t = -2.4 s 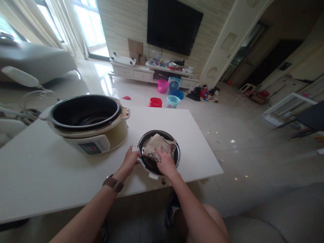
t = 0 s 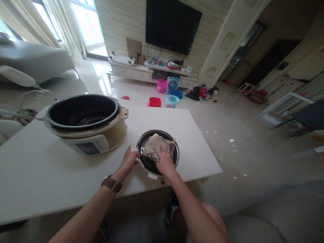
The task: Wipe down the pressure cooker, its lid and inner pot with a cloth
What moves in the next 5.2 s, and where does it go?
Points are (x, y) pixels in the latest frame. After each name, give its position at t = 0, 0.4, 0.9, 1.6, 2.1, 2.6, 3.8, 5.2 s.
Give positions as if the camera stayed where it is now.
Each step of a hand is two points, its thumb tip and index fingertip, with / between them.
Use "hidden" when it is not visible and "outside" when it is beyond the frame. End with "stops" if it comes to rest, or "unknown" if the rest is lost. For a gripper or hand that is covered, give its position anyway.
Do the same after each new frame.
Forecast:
beige patterned cloth: (157, 146) (156, 145) (155, 143) (156, 144) (155, 144) (157, 147) (159, 144) (167, 145)
right hand: (157, 162)/(153, 149) (155, 161)/(153, 148) (153, 157)/(151, 145) (154, 156)/(154, 147) (155, 158)/(151, 145) (157, 153)/(154, 149) (157, 152)/(157, 144) (168, 142)/(167, 142)

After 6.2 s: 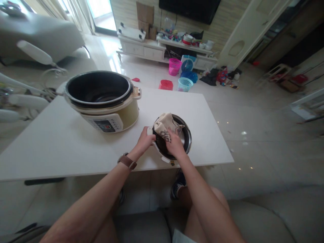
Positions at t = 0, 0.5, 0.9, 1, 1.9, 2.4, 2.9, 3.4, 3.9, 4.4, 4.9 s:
beige patterned cloth: (166, 126) (170, 132) (171, 128) (167, 130) stops
right hand: (167, 139)/(164, 128) (172, 143)/(168, 139) (173, 142)/(167, 130) (170, 144)/(163, 130) (170, 146)/(161, 132) (170, 146)/(161, 132) (171, 144)/(165, 130) stops

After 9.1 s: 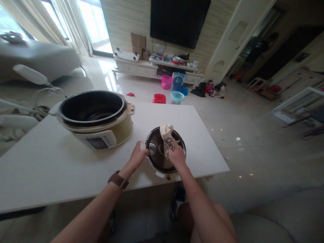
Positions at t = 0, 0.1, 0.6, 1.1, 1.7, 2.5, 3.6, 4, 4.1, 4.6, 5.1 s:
beige patterned cloth: (169, 139) (165, 140) (165, 139) (164, 139) (164, 139) (162, 140) (163, 141) (165, 143) (165, 144) (165, 144) (169, 141)
right hand: (170, 147)/(169, 137) (168, 149)/(166, 139) (167, 151)/(164, 140) (167, 150)/(164, 140) (166, 151)/(163, 140) (165, 152)/(161, 142) (168, 153)/(163, 143) (168, 153)/(165, 147) (167, 154)/(164, 151) (168, 144)/(165, 141) (172, 142)/(170, 139)

